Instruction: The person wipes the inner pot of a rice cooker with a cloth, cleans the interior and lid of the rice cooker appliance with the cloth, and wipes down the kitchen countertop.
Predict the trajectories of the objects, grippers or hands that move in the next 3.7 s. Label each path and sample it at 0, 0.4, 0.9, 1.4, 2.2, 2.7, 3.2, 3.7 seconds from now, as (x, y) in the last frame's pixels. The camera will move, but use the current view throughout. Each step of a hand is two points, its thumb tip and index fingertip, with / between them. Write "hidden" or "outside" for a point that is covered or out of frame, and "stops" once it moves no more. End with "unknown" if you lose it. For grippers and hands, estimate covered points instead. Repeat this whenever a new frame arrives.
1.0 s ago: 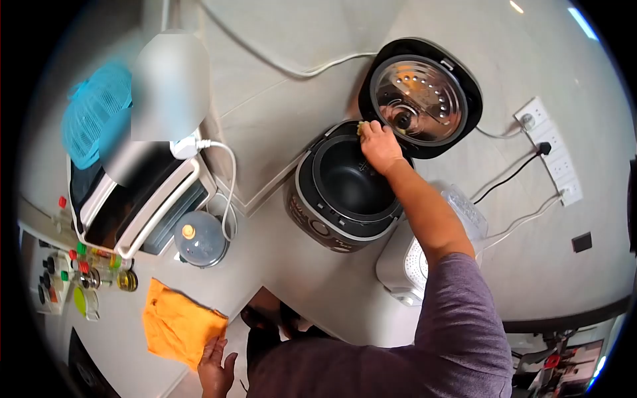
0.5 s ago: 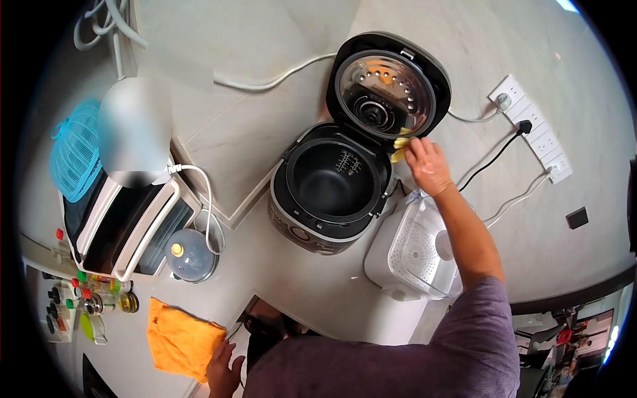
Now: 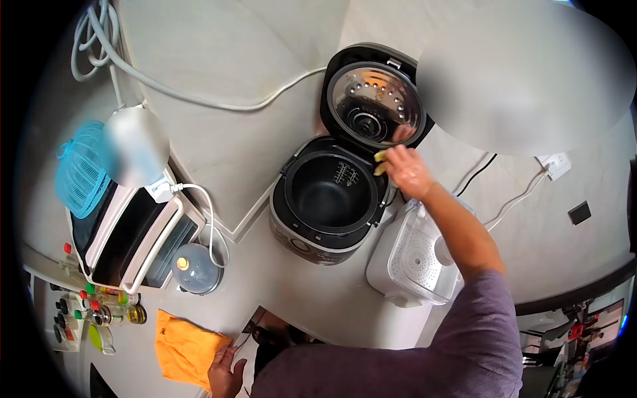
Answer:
small yellow cloth: (381, 162) (349, 133) (303, 96) (287, 298) outside outside outside outside
orange towel: (189, 349) (189, 349) (189, 349) (189, 349) (187, 352) (190, 347) (248, 347) (393, 344)
left hand: (243, 362)/(233, 350) (244, 366)/(234, 355) (253, 383)/(241, 373) (241, 388)/(230, 379) outside outside outside outside/(201, 390)
right hand: (391, 172)/(389, 165) (431, 88)/(429, 80) (315, 82)/(316, 80) (298, 309)/(294, 302) (171, 365)/(162, 345) (185, 358)/(180, 333) (250, 362)/(246, 353) (383, 353)/(401, 337)

